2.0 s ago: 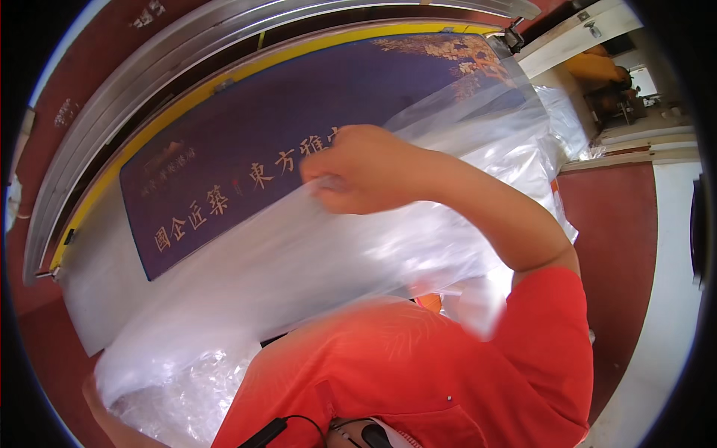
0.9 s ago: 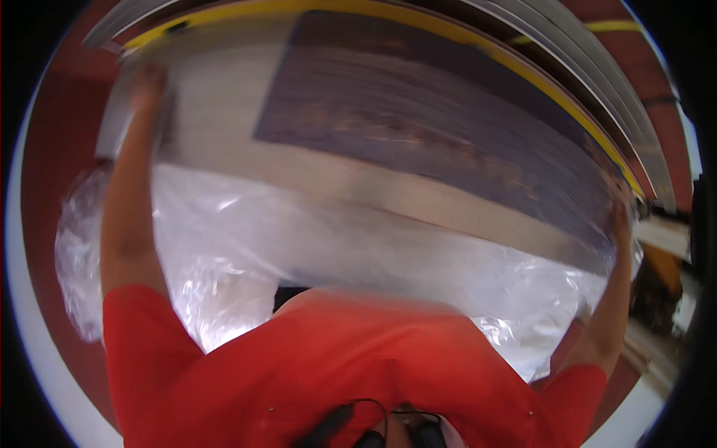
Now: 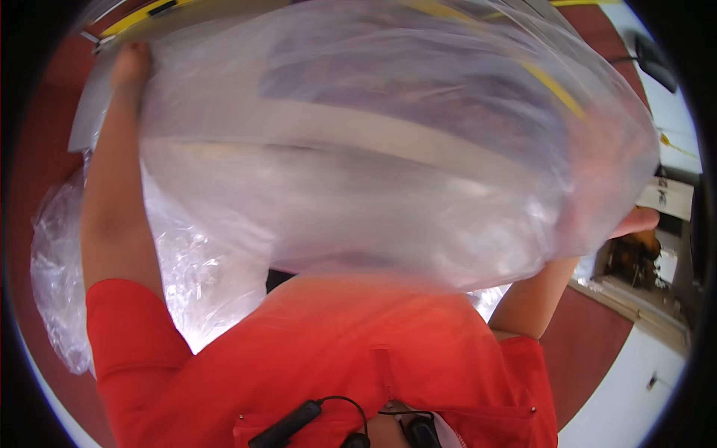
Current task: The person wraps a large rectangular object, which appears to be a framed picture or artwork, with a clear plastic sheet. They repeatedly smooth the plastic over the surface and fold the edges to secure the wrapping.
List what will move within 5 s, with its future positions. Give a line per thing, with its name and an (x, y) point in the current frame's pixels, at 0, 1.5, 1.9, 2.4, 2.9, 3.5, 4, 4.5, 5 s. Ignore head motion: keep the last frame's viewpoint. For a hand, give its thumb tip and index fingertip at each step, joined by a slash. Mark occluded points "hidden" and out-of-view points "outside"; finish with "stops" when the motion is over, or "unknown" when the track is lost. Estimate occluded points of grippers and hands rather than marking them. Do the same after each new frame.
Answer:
clear plastic sheet: (375, 168) (441, 181) (443, 183) (431, 140) (408, 117) (421, 117) (386, 169) (483, 201) (496, 212)
left hand: (148, 38)/(141, 43) (106, 83)/(101, 85) (86, 95)/(83, 96) (97, 57)/(96, 51) (110, 41)/(109, 42) (114, 29)/(122, 31) (42, 128)/(40, 120) (525, 122)/(520, 112) (550, 147)/(545, 142)
right hand: (601, 210)/(590, 188) (570, 179)/(585, 173) (583, 168)/(586, 168) (592, 145)/(590, 152) (593, 125)/(589, 133) (603, 138)/(591, 134) (503, 141)/(523, 106) (496, 185)/(524, 159) (509, 193)/(534, 170)

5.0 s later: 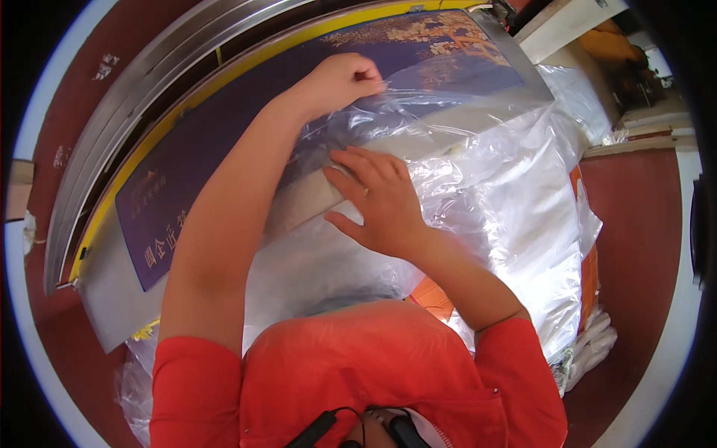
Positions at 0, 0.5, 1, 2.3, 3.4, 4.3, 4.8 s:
clear plastic sheet: (342, 235) (301, 241) (348, 187) (209, 295) (329, 200) (275, 241) (243, 237)
left hand: (372, 91)/(367, 89) (94, 363)/(93, 359) (84, 267)/(80, 267) (90, 280)/(96, 278) (92, 276)/(92, 282) (90, 327)/(90, 319) (78, 333)/(78, 329)
right hand: (338, 206)/(336, 161) (255, 184)/(259, 172) unknown

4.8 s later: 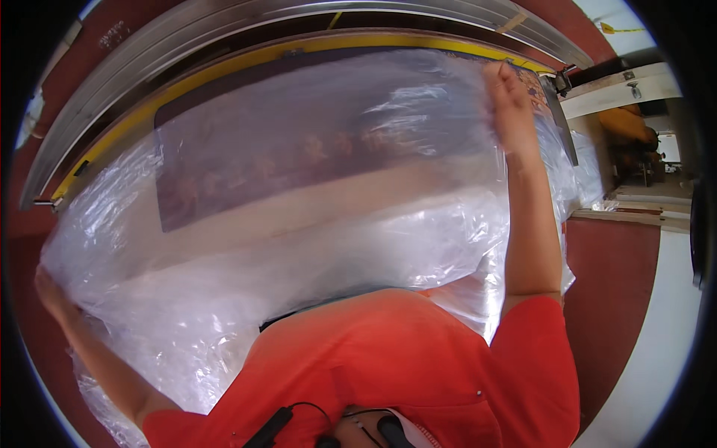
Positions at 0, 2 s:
clear plastic sheet: (308, 202) (323, 206)
left hand: (46, 265)/(46, 260) (326, 75)/(313, 80)
right hand: (480, 74)/(479, 83) (361, 74)/(366, 81)

